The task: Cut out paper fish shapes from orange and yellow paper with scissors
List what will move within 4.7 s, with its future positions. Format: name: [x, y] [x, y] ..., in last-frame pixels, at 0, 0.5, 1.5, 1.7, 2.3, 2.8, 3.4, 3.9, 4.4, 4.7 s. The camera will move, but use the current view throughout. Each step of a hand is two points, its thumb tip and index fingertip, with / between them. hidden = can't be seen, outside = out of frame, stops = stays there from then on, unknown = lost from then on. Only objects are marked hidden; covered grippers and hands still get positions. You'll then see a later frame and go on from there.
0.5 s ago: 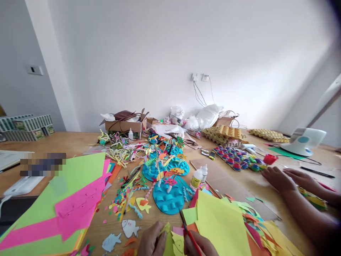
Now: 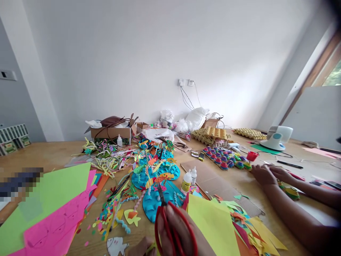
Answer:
red-handled scissors: [167, 222] [186, 224] [175, 247] [171, 250] [172, 250] [174, 248] [173, 249] [173, 250] stops
small yellow paper piece with fish outline: [158, 247] [160, 239] [150, 229] [148, 227] [154, 234] [155, 233] [153, 235] [153, 234] [156, 233] [156, 233]
right hand: [168, 200]/[161, 233] [173, 239]/[174, 223] [162, 240]/outside [160, 243]/outside [159, 236]/outside [159, 231]/outside [160, 232]/outside [161, 236]/outside [161, 241]/outside [160, 238]/outside

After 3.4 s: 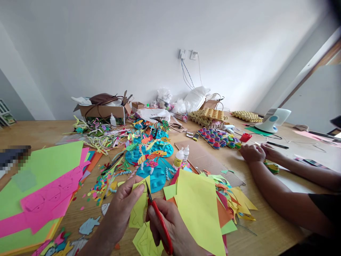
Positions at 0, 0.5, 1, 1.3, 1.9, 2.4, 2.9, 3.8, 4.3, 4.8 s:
red-handled scissors: [158, 214] [157, 215] [157, 216] [158, 216] [158, 217] [159, 218] [159, 219] [161, 225] stops
small yellow paper piece with fish outline: [139, 203] [139, 203] [142, 202] [142, 202] [141, 204] [141, 207] [139, 212] [127, 217] [131, 216] [128, 215]
left hand: [147, 188]/[150, 182] [146, 185]/[147, 193] [146, 183]/[149, 190] [147, 184]/[149, 192] [149, 186]/[148, 193] [149, 189]/[149, 198] [152, 191]/[148, 200] [146, 197]/[146, 201] [150, 195]/[150, 199] [148, 197]/[146, 205]
right hand: [145, 201]/[148, 223] [146, 204]/[149, 224] [147, 208]/[153, 227] [147, 206]/[153, 227] [147, 207]/[151, 226] [147, 210]/[154, 226] [146, 211]/[154, 230] [150, 220]/[162, 235] [151, 216]/[162, 233] [151, 217]/[163, 233]

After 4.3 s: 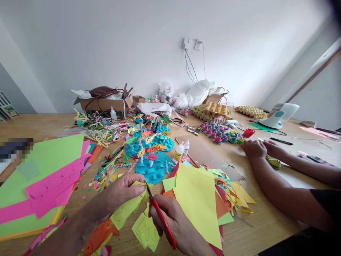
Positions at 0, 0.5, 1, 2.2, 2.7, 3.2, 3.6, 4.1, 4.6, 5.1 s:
red-handled scissors: [159, 213] [159, 213] [157, 212] [158, 215] [162, 199] [154, 207] [155, 210] [158, 210] stops
small yellow paper piece with fish outline: [128, 206] [126, 204] [124, 203] [121, 201] [137, 170] [131, 174] [126, 177] [130, 178] stops
left hand: [148, 187]/[148, 190] [146, 189]/[143, 196] [143, 189]/[141, 195] [139, 193]/[132, 199] [124, 171]/[133, 168] unknown
right hand: [148, 206]/[159, 223] [149, 207]/[160, 222] [148, 207]/[159, 221] [150, 212]/[164, 225] [153, 189]/[153, 208] [142, 197]/[148, 214] [143, 201]/[146, 218] [147, 197]/[149, 216] [149, 201]/[152, 216] [151, 201]/[155, 217]

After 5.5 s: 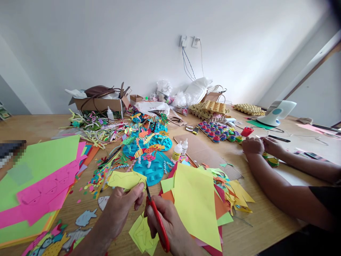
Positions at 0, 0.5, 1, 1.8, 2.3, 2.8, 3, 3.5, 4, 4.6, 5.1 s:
left hand: [143, 183]/[137, 201] [143, 184]/[137, 201] [144, 185]/[137, 200] [142, 184]/[136, 198] [143, 185]/[137, 196] [141, 182]/[136, 193] [142, 184]/[135, 193] [142, 186]/[138, 194] [142, 184]/[137, 192] stops

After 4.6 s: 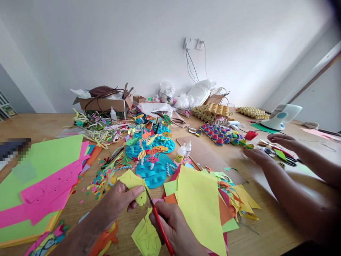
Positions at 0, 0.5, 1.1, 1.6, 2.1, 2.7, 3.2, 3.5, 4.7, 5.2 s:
small yellow paper piece with fish outline: [133, 184] [134, 185] [137, 187] [139, 188] [139, 188] [139, 189] [138, 190] [139, 192] [134, 201] [131, 207]
left hand: [145, 187]/[139, 195] [145, 186]/[141, 194] [148, 185]/[142, 194] [151, 186]/[145, 193] [149, 187]/[145, 193] [151, 189]/[145, 195] [152, 190]/[146, 194] [152, 193]/[146, 195] [148, 200]/[140, 204] [142, 207]/[137, 212]
right hand: [149, 211]/[159, 227] [148, 210]/[157, 229] [148, 209]/[152, 228] [150, 205]/[148, 223] [151, 204]/[151, 224] [149, 207]/[153, 227] [149, 214]/[157, 231] [149, 215]/[157, 232] [148, 222]/[159, 238] unknown

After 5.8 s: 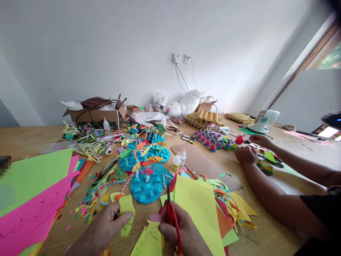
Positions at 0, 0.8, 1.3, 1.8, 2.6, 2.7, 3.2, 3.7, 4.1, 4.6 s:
red-handled scissors: [170, 215] [150, 183] [156, 189] [155, 209] [153, 212] [153, 212] [169, 185] [160, 177] [157, 177] [151, 189]
small yellow paper piece with fish outline: [126, 214] [133, 192] [130, 182] [131, 188] [130, 195] [130, 194] [135, 187] [136, 184] [129, 187] [128, 190]
left hand: [136, 215]/[131, 220] [139, 201]/[136, 206] [134, 190]/[128, 202] [138, 196]/[138, 201] [134, 203]/[129, 211] [135, 203]/[132, 207] [136, 193]/[138, 189] [131, 188]/[130, 199] [135, 192]/[137, 190] [136, 192]/[141, 185]
right hand: [156, 228]/[161, 224] [137, 190]/[145, 185] [144, 186]/[147, 191] [140, 207]/[147, 209] [136, 208]/[143, 210] [138, 206]/[144, 209] [152, 192]/[156, 183] [144, 184]/[153, 180] [139, 185]/[147, 180] [128, 200]/[140, 189]

